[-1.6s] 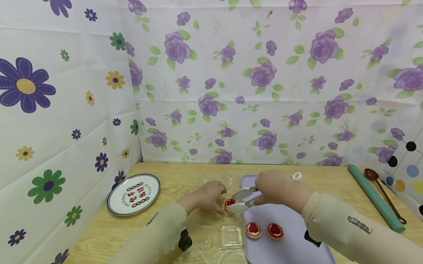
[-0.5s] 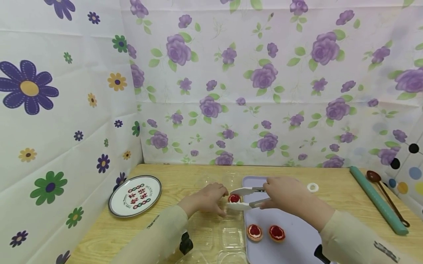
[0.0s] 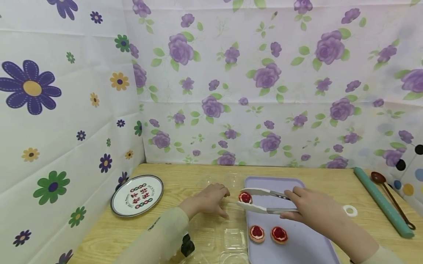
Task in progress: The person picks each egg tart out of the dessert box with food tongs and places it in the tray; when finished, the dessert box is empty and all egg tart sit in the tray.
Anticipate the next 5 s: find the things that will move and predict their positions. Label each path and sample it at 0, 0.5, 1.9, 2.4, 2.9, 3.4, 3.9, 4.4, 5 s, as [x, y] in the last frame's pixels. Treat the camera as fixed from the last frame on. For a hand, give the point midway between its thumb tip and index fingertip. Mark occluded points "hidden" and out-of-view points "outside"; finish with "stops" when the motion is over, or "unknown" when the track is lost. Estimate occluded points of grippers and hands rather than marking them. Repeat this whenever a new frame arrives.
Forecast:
metal food tongs with white tips: [278, 202] [296, 210] [317, 226] [320, 222] [302, 207] [272, 192] [249, 191] [235, 192] [231, 194]
egg tart with red topping: [245, 199] [262, 200] [280, 216] stops
left hand: [226, 205] [226, 204] [225, 202] [212, 196] [200, 199] stops
right hand: [278, 205] [299, 213] [316, 229] [321, 226] [304, 208] [274, 191] [252, 190] [238, 192] [234, 195]

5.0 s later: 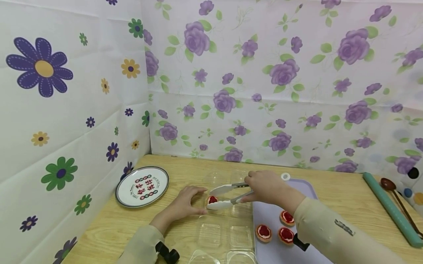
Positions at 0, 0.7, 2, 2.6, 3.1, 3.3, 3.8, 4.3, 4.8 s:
metal food tongs with white tips: [241, 192] [240, 194] [251, 194] [269, 197] [282, 203] [289, 206] [300, 214] [303, 219] [302, 219]
egg tart with red topping: [212, 202] [213, 202] [221, 195] [234, 194] [246, 197] [253, 199] [263, 207] [267, 212] [267, 213]
right hand: [243, 194] [243, 196] [253, 196] [271, 198] [284, 204] [291, 208] [302, 218] [305, 224] [303, 223]

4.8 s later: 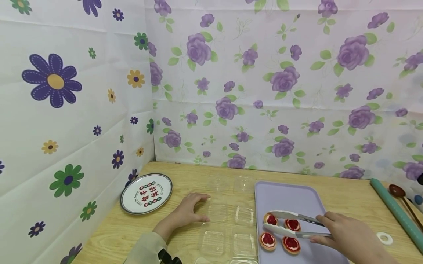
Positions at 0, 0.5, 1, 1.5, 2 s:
metal food tongs with white tips: [306, 226] [304, 227] [308, 229] [316, 231] [330, 231]
right hand: [307, 230] [306, 231] [310, 232] [319, 234] [333, 232]

